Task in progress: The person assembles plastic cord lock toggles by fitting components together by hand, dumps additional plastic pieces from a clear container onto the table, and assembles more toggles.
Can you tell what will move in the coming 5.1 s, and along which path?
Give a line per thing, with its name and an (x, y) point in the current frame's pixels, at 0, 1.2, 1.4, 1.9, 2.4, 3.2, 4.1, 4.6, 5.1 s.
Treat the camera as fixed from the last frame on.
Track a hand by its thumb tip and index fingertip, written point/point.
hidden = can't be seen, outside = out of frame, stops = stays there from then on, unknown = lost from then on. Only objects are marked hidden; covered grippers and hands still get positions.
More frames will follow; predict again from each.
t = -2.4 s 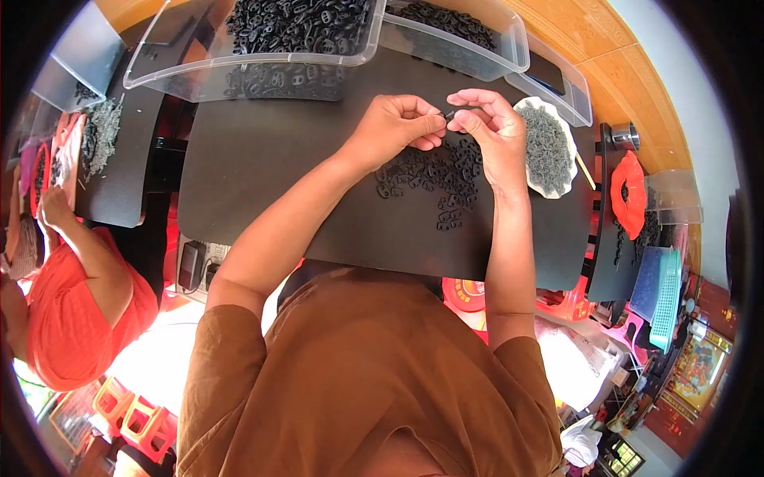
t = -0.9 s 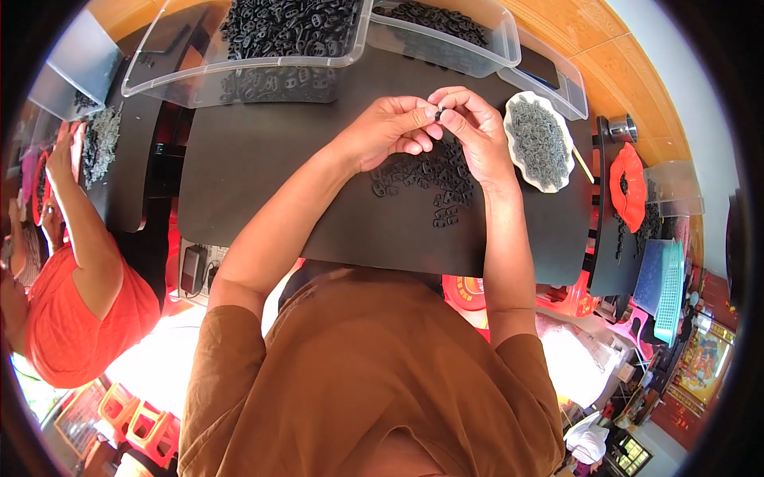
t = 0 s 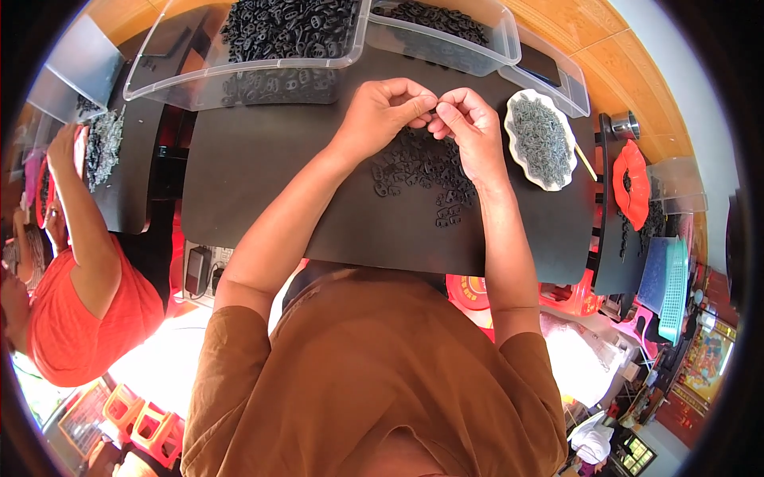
black plastic toggle piece: (432, 111) (418, 97) (417, 95) (423, 100) (427, 105) (431, 113) (436, 116) stops
left hand: (430, 101)/(432, 103) (408, 97)/(421, 89) (404, 94)/(418, 86) (413, 105)/(425, 89) (419, 110)/(430, 96) (425, 117)/(433, 104) (429, 119)/(436, 109) (429, 119)/(435, 110) (427, 122)/(430, 117)
right hand: (441, 106)/(439, 110) (446, 106)/(443, 105) (444, 108)/(442, 104) (440, 112)/(439, 107) (440, 114)/(438, 111) (440, 120)/(443, 114) (439, 128)/(451, 116) stops

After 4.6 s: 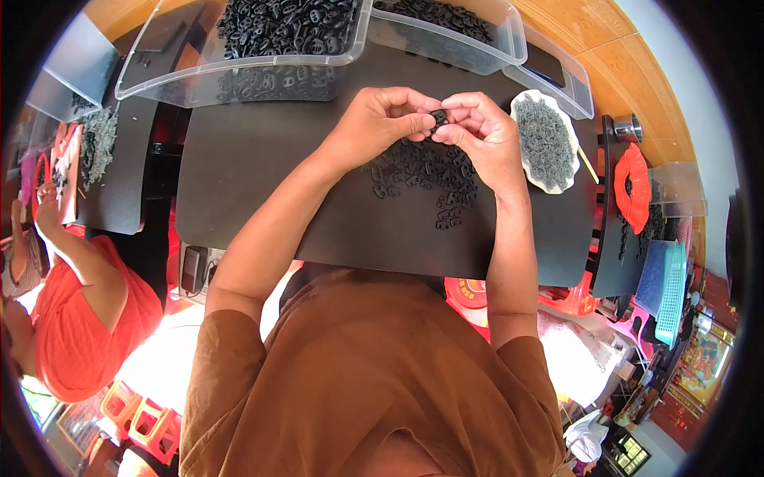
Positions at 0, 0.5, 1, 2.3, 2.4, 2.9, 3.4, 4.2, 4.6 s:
black plastic toggle piece: hidden hidden hidden hidden hidden hidden (431, 133) (432, 122) (432, 116)
left hand: (431, 119)/(438, 110) (429, 123)/(432, 117) (428, 129)/(432, 125) (429, 128)/(424, 125) (429, 128)/(424, 125) (416, 102)/(419, 99) (426, 138)/(431, 126) (419, 139)/(423, 132) (426, 113)/(426, 112)
right hand: (440, 129)/(445, 107) (440, 131)/(439, 113) (435, 135)/(439, 124) (433, 140)/(443, 124) (432, 139)/(443, 124) (472, 57)/(479, 49) (543, 94)/(547, 82) (538, 131)/(540, 126) (548, 134)/(551, 132)

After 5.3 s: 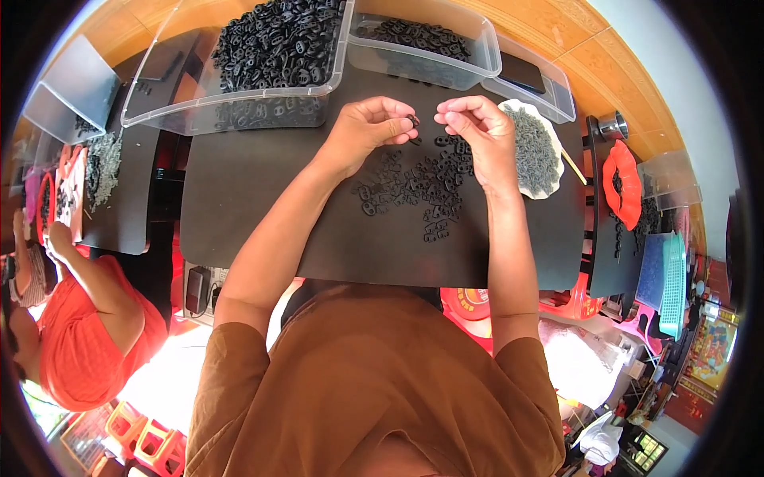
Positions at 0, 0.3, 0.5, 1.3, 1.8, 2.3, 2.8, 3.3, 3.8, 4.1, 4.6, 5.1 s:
black plastic toggle piece: (413, 120) (419, 126) (422, 128) (424, 129) (424, 128) (421, 132) (424, 117) (420, 119) (436, 111) (454, 109) (470, 105) (476, 103)
small metal spring: (444, 114) (427, 126) (427, 128) (426, 130) (426, 129) hidden hidden hidden hidden hidden hidden hidden
left hand: (409, 123)/(411, 116) (414, 129)/(415, 121) (416, 131)/(418, 123) (418, 131)/(417, 125) (418, 130)/(417, 125) (420, 135)/(419, 128) (416, 122)/(418, 115) (414, 124)/(414, 122) (422, 124)/(423, 116) (417, 144)/(420, 133) (399, 139)/(401, 134) (433, 138)/(436, 128)
right hand: (450, 115)/(449, 110) (434, 122)/(434, 120) (433, 125)/(433, 122) (432, 127)/(432, 124) (430, 127)/(433, 124) (426, 134)/(428, 131) (426, 127)/(428, 110) (423, 126)/(425, 118) (441, 113)/(441, 106) (460, 110)/(458, 108) (474, 107)/(471, 101) (479, 106)/(478, 99)

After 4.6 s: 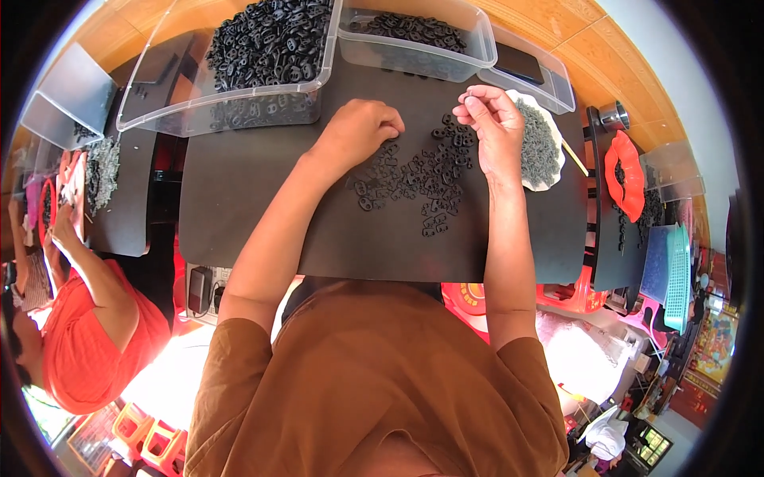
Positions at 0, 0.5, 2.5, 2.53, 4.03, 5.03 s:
black plastic toggle piece: (466, 97) (472, 94) (429, 119) (429, 119) (431, 123) (429, 134)
black plastic toggle piece: hidden (431, 128) (424, 111) (424, 111) (429, 120) (427, 132)
left hand: (395, 133)/(397, 128) (430, 131)/(433, 121) (416, 114)/(423, 105) (416, 115)/(424, 105) (424, 124)/(429, 115) (421, 132)/(424, 127)
right hand: (470, 99)/(467, 92) (475, 97)/(474, 91) (430, 123)/(437, 120) (430, 123)/(437, 120) (430, 131)/(438, 117) (428, 142)/(429, 126)

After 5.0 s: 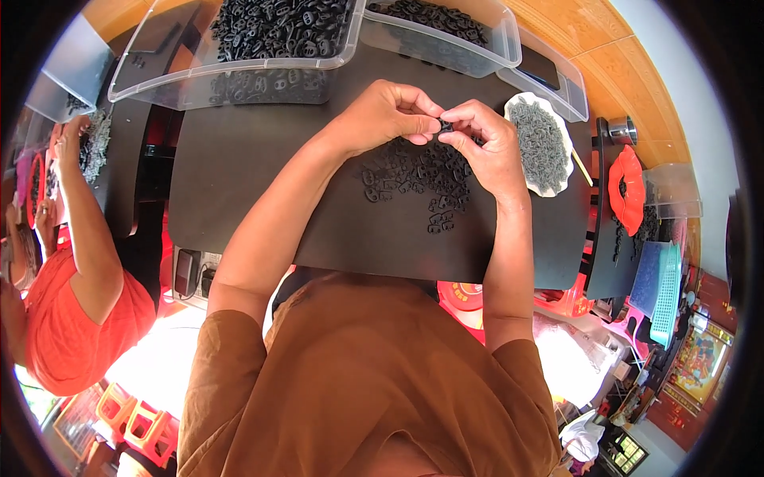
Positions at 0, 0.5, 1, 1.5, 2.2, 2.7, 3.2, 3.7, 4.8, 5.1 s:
black plastic toggle piece: (445, 128) (445, 128) (445, 131) (454, 113) hidden hidden hidden hidden hidden hidden
black plastic toggle piece: (444, 125) (444, 125) (443, 129) (453, 111) hidden hidden hidden hidden hidden hidden
small metal spring: hidden hidden hidden hidden hidden hidden (539, 121) (466, 105) (451, 112) (451, 114)
left hand: (438, 125)/(441, 120) (438, 127)/(433, 122) (436, 128)/(434, 124) (436, 105)/(441, 106) (453, 118)/(471, 104) (424, 137)/(432, 135) (446, 141)/(446, 138) (436, 111)/(440, 107) (442, 113)/(447, 107) (442, 115)/(446, 108)
right hand: (443, 136)/(446, 120) (444, 140)/(444, 118) (440, 140)/(445, 125) (451, 123)/(455, 107) (530, 111)/(532, 98) (532, 128)/(532, 126) (539, 122)/(542, 125) (470, 103)/(470, 107) (459, 112)/(462, 110) (456, 115)/(460, 112)

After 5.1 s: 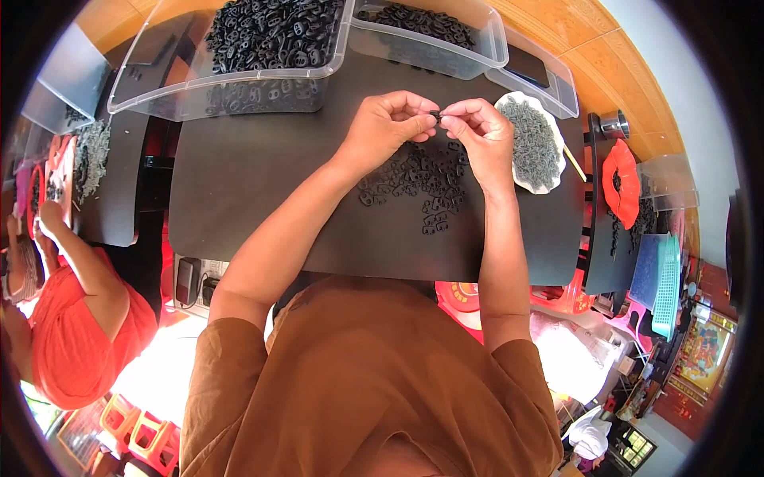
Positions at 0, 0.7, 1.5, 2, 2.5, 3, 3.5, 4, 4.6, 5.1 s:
black plastic toggle piece: (436, 114) (437, 127) (489, 104) (491, 102) (444, 114) (431, 118) (435, 118) (431, 122) (433, 127) (436, 128)
black plastic toggle piece: hidden hidden hidden (445, 128) (433, 116) (426, 111) (418, 108) (427, 111) (430, 119) (433, 120)
left hand: (431, 118)/(435, 111) (433, 131)/(431, 128) (463, 136)/(466, 127) (445, 136)/(451, 128) (423, 114)/(429, 106) (418, 110)/(420, 98) (414, 113)/(419, 100) (419, 113)/(425, 102) (424, 125)/(430, 111) (428, 127)/(434, 114)
right hand: (445, 118)/(449, 115) (442, 129)/(448, 125) (494, 108)/(493, 105) (496, 107)/(496, 101) (449, 116)/(445, 108) (436, 121)/(432, 115) (440, 123)/(438, 115) (437, 126)/(437, 119) (436, 132)/(445, 128) (439, 133)/(448, 129)

